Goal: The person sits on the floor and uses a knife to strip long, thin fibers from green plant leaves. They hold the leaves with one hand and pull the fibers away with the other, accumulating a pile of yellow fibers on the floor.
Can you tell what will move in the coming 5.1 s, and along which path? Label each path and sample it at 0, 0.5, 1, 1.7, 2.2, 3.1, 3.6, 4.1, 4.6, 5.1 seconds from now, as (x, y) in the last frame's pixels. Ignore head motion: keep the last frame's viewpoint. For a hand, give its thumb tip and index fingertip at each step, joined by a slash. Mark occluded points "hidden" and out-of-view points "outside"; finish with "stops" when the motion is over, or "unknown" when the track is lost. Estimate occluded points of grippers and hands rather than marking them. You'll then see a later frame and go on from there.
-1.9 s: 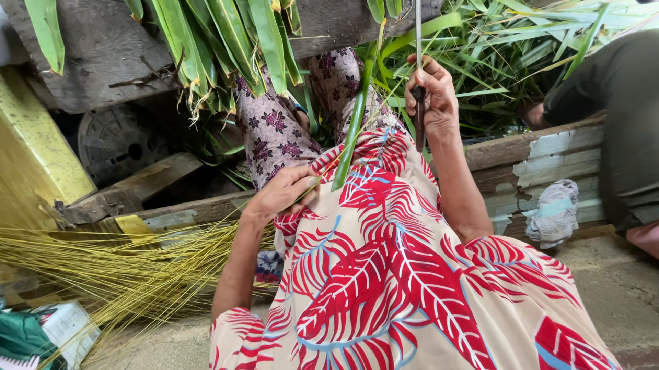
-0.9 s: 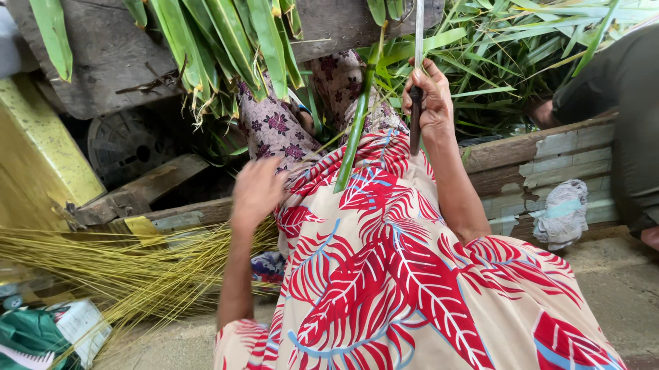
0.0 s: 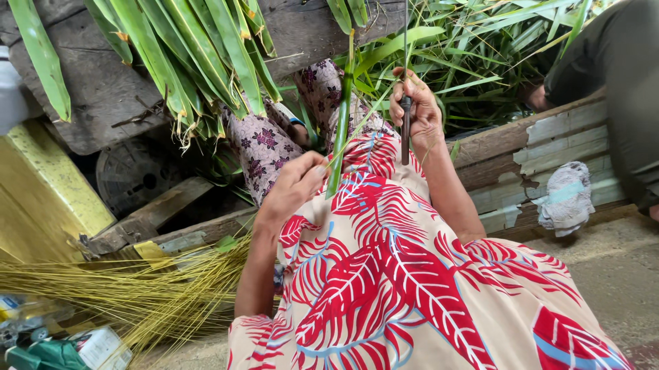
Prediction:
large knife with dark handle: (406, 68) (434, 52) (381, 82) (468, 17) (472, 13) (340, 89) (359, 72) (379, 70) (372, 78) (374, 79)
thin yellow leaf midrib: (355, 132) (325, 140) (351, 97) (358, 97) (349, 93) (347, 121) (328, 141) (302, 147) (305, 150) (321, 147)
left hand: (322, 168)/(331, 172) (224, 231)/(232, 232) (307, 90)/(311, 86) (299, 171)/(294, 152) (289, 175)/(299, 174) (341, 140)/(347, 135) (306, 182)/(307, 171) (244, 206)/(243, 202) (351, 107)/(353, 114) (315, 150)/(319, 156)
right hand: (405, 81)/(394, 68) (434, 61)/(422, 56) (396, 147)/(392, 88) (452, 34)/(455, 39) (459, 18)/(459, 33) (348, 133)/(358, 112) (360, 109)/(369, 84) (372, 93)/(374, 66) (369, 112)/(375, 87) (370, 111)/(369, 85)

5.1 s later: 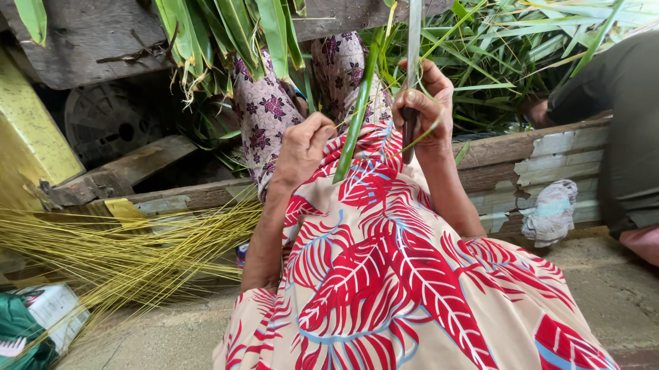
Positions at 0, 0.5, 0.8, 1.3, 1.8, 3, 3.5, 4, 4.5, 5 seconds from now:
large knife with dark handle: (413, 62) (438, 68) (448, 66) (461, 64) (469, 54) (459, 98) (507, 90) (528, 84) (379, 78) (374, 70)
thin yellow leaf midrib: (340, 125) (331, 131) (325, 132) (326, 128) (326, 123) (78, 157) (99, 236) (127, 160) (171, 156) (172, 163)
left hand: (331, 128)/(334, 135) (281, 162)/(284, 168) (255, 176)/(260, 180) (233, 179)/(239, 187) (215, 184)/(221, 191) (50, 158)/(72, 169) (16, 328)/(52, 308) (17, 243)/(57, 229) (180, 150)/(186, 142) (323, 108)/(327, 91)
right hand: (404, 95)/(405, 67) (426, 83)/(427, 54) (442, 76)/(437, 49) (460, 72)/(449, 44) (470, 52)/(460, 37) (461, 92)/(473, 109) (500, 99)/(519, 89) (537, 121)/(548, 105) (388, 114)/(398, 98) (384, 102)/(394, 92)

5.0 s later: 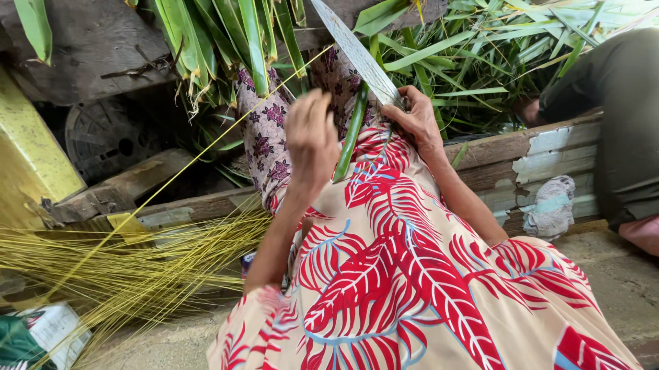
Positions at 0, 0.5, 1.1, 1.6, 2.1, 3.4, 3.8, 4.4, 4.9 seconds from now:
large knife with dark handle: (373, 76) (376, 75) (376, 73) (365, 86) (351, 95) (417, 57) (413, 63) (416, 62) (402, 73)
thin yellow leaf midrib: (180, 173) (229, 150) (249, 123) (320, 114) (339, 133) (343, 141) (348, 134) (364, 126) (363, 126)
left hand: (326, 113)/(330, 97) (324, 76)/(327, 76) (337, 87)/(334, 77) (351, 111)/(357, 113) (353, 131)/(357, 129) (344, 136)/(350, 142) (346, 135)/(352, 141) (371, 124)/(377, 130) (372, 128)/(376, 127)
right hand: (383, 106)/(392, 97) (391, 106)/(392, 99) (389, 104)/(391, 95) (383, 121)/(384, 109) (377, 132)/(370, 111) (426, 96)/(418, 79) (427, 98)/(421, 80) (428, 96)/(428, 72) (415, 114)/(406, 88)

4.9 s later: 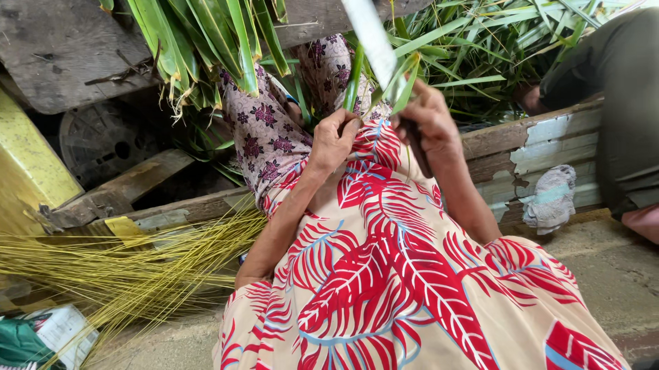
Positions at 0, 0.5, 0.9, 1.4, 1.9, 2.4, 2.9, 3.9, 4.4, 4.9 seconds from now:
large knife with dark handle: (384, 66) (337, 101) (463, 43) (333, 97) (407, 65) (364, 72) (348, 86) (359, 82) (358, 90) (293, 107)
thin yellow leaf midrib: (348, 121) (344, 123) (335, 129) (342, 127) (335, 141) (194, 188) (195, 263) hidden hidden hidden
long green palm leaf: hidden hidden hidden hidden hidden hidden hidden (219, 40) (223, 57) (397, 13)
left hand: (358, 123)/(363, 122) (364, 116)/(372, 121) (340, 128)/(344, 134) (355, 128)/(359, 110) (340, 142)/(342, 151) (204, 186)/(209, 176) (222, 247)/(228, 245) (230, 71)/(200, 42) (238, 115)/(248, 103) (328, 114)/(336, 147)
right hand: (399, 108)/(389, 81) (371, 139)/(360, 109) (457, 56)/(456, 37) (369, 141)/(357, 116) (404, 86)/(394, 61) (375, 99)/(372, 71) (366, 118)/(362, 92) (377, 120)/(378, 99) (385, 139)/(382, 109) (343, 168)/(322, 96)

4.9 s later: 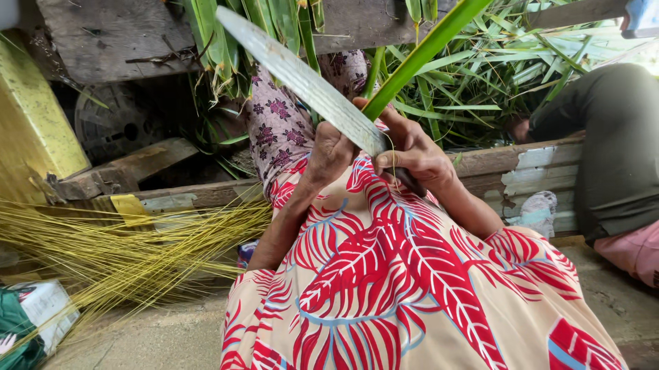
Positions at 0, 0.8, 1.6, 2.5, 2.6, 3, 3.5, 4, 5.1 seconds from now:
large knife with dark handle: (335, 107) (359, 111) (360, 105) (362, 107) (360, 108) (351, 110) (356, 112) (348, 100) (408, 86)
long green palm leaf: (438, 39) (431, 62) (415, 65) (424, 72) (423, 73) (420, 71) (418, 73) (416, 68) (421, 85)
left hand: (362, 117)/(365, 147) (369, 118)/(381, 110) (372, 136)/(372, 129) (364, 131)/(368, 133) (370, 135)/(370, 131) (362, 139)/(357, 141) (365, 129)/(373, 111) (359, 129)/(362, 124) (244, 194)/(239, 191)
right hand: (373, 165)/(360, 101) (380, 169)/(363, 114) (372, 158)/(365, 114) (375, 154)/(368, 122) (370, 157)/(363, 124) (369, 161)/(365, 130) (365, 155)/(359, 110) (362, 145)/(366, 121) (399, 115)/(408, 90)

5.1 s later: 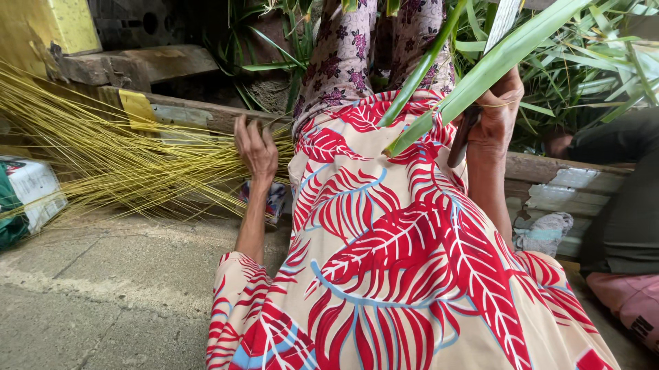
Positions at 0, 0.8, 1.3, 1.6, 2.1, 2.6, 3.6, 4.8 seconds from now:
large knife with dark handle: (491, 53) (484, 54) (469, 45) (457, 51) (509, 32) (521, 39) (520, 54) (637, 79)
long green palm leaf: (507, 57) (498, 56) (490, 41) (494, 42) (487, 48) (481, 57) (471, 70) (432, 79)
left hand: (263, 126)/(259, 121) (264, 156)/(270, 146) (367, 88)/(363, 61) (435, 82)/(428, 95) (361, 91)/(365, 98) (405, 82)/(397, 87) (439, 88)/(432, 99) (401, 90)/(402, 80)
right hand: (468, 85)/(488, 59) (461, 88)/(477, 64) (447, 77)/(461, 56) (440, 85)/(459, 54) (489, 53)/(509, 37) (494, 67)/(513, 59) (502, 68)/(512, 42) (602, 80)/(624, 71)

